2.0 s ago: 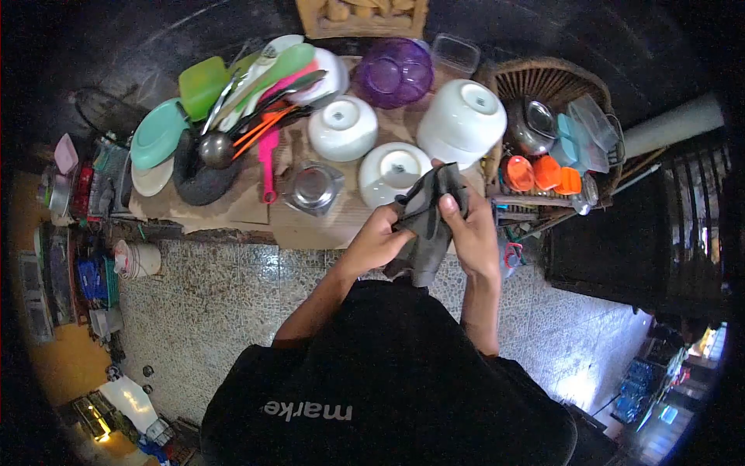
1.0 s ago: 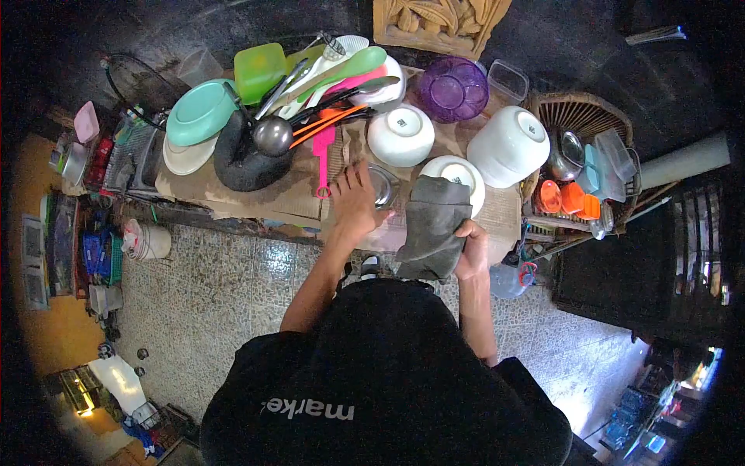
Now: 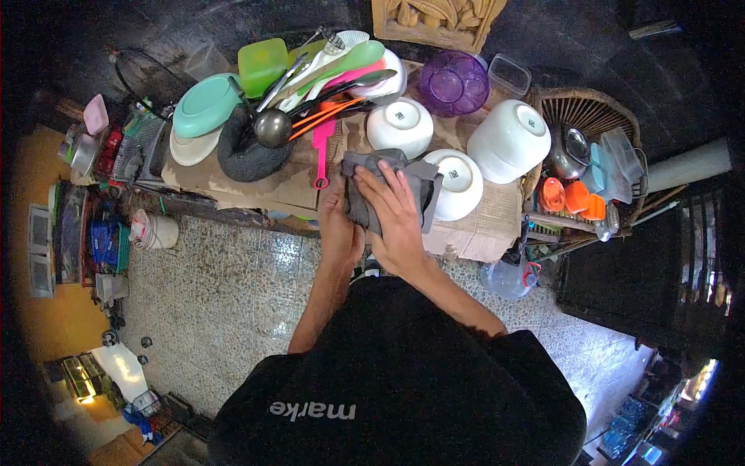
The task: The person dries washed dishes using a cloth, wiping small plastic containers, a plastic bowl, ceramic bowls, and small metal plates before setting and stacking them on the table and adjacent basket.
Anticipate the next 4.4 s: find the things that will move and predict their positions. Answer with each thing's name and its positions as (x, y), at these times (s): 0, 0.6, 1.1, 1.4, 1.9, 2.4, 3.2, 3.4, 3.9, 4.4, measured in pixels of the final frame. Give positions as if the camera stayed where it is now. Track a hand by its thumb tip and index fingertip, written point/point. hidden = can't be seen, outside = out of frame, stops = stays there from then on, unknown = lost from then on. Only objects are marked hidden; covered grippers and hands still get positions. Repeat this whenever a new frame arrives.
dark grey cloth: (390, 186) (443, 206) (381, 197) (409, 207) (541, 277) (608, 200) (595, 179) (608, 182) (595, 202) (481, 218)
small square steel dish: (363, 198) (368, 184) (361, 158) (403, 168) (523, 229) (592, 166) (571, 144) stops
left hand: (339, 183)/(356, 173) (318, 167)/(340, 163) (316, 153)/(339, 145) (354, 151)/(371, 151) (517, 261)/(535, 247) (588, 190)/(601, 140) (573, 162)/(580, 119) (589, 164)/(594, 124) (591, 215)/(581, 195) (462, 183)/(467, 190)
right hand: (378, 224)/(365, 180) (460, 184)/(452, 184) (398, 229)/(394, 178) (413, 213)/(413, 193) (555, 235)/(540, 250) (612, 178)/(605, 178) (591, 150)/(594, 156) (609, 153)/(609, 157) (614, 185)/(602, 181) (498, 212)/(497, 199)

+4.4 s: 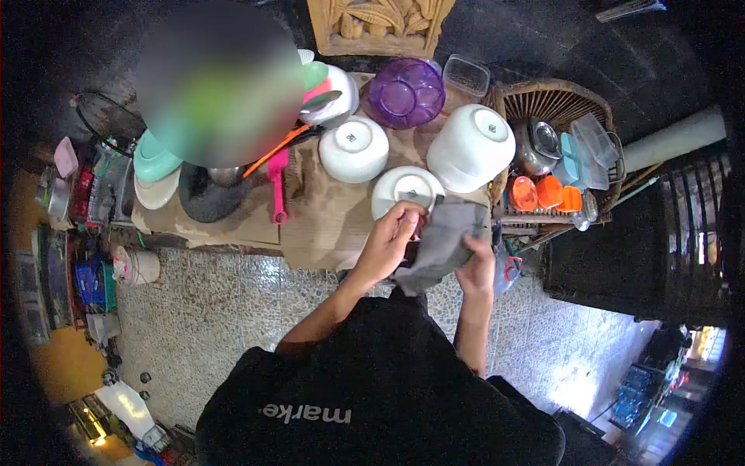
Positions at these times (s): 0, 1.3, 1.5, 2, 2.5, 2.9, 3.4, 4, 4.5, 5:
dark grey cloth: (442, 242) (427, 228) (425, 228) (428, 208) (394, 179) (428, 216) (425, 213) (382, 172) (366, 176) (370, 205)
white ceramic bowl: (407, 195) (409, 180) (406, 178) (361, 161) stops
white ceramic bowl: (354, 149) (354, 149) (354, 149) (354, 149) (354, 149) (354, 149) (355, 148) (353, 147) (338, 154) (329, 164)
left hand: (416, 211)/(424, 216) (402, 221)/(376, 173) (399, 220)/(374, 174) (372, 215)/(366, 192) (330, 178)/(336, 176) (328, 165)/(334, 163) (326, 156)/(320, 147) (335, 148)/(328, 142) (298, 141)/(311, 144) (295, 147)/(307, 141)
right hand: (460, 232)/(459, 217) (418, 225)/(448, 187) (417, 225)/(445, 191) (438, 188)/(447, 181) (377, 203)/(375, 189) (428, 254)/(419, 243) (431, 180)/(434, 178) (374, 133)/(386, 141) (358, 140)/(369, 149) (365, 168)/(371, 176)

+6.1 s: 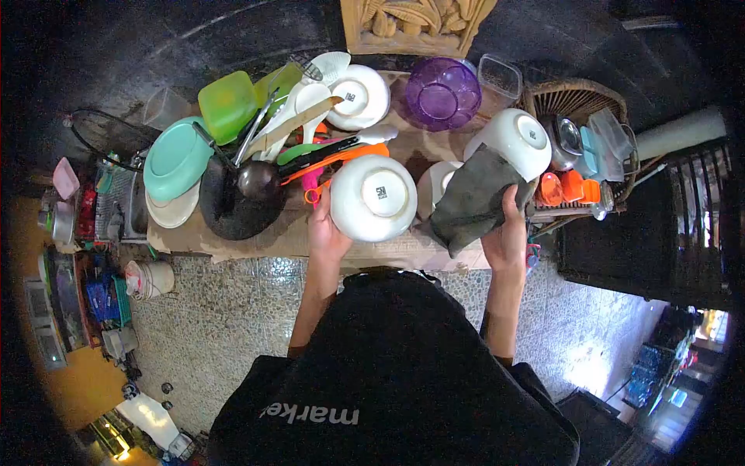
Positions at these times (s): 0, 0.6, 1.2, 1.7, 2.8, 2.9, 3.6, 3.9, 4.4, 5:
dark grey cloth: (477, 200) (431, 175) (421, 202) (491, 132) (487, 200) (495, 182) (450, 224) (503, 262) (493, 251) (481, 236)
white ceramic bowl: (374, 198) (389, 189) (404, 172) (412, 194) (400, 149) (416, 179) (418, 158) (390, 162) (468, 199) (464, 195)
left hand: (322, 189)/(346, 172) (361, 183)/(379, 173) (360, 161)/(398, 155) (357, 155)/(387, 149) (340, 143)/(371, 124) (357, 163)/(389, 147) (368, 154)/(392, 137) (338, 166)/(360, 148) (427, 164)/(450, 166) (429, 168)/(438, 162)
right hand: (514, 185)/(495, 170) (423, 161)/(422, 157) (419, 249)/(402, 233) (492, 135)/(491, 113) (532, 193)/(522, 177) (518, 179)/(506, 168) (440, 249)/(447, 217) (545, 245)/(511, 219) (508, 205)/(494, 203) (502, 193)/(499, 195)

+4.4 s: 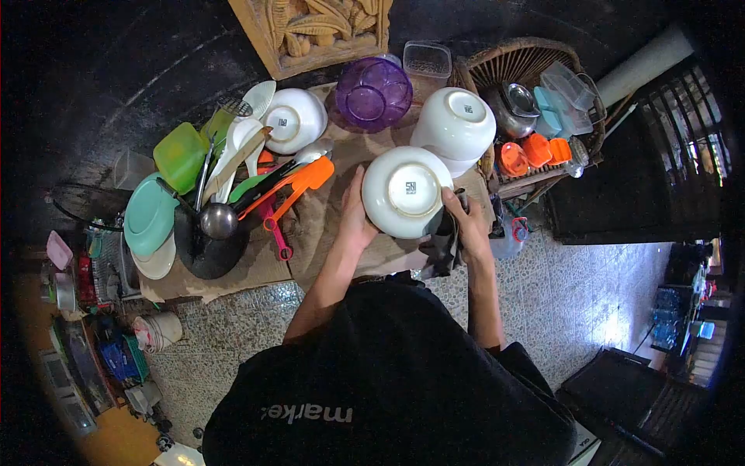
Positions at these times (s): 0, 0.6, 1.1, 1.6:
dark grey cloth: (446, 239) (433, 227) (431, 228) (429, 233)
right hand: (448, 189)/(438, 190) (442, 178)/(445, 180) (440, 177)/(444, 180) (440, 187)/(436, 174)

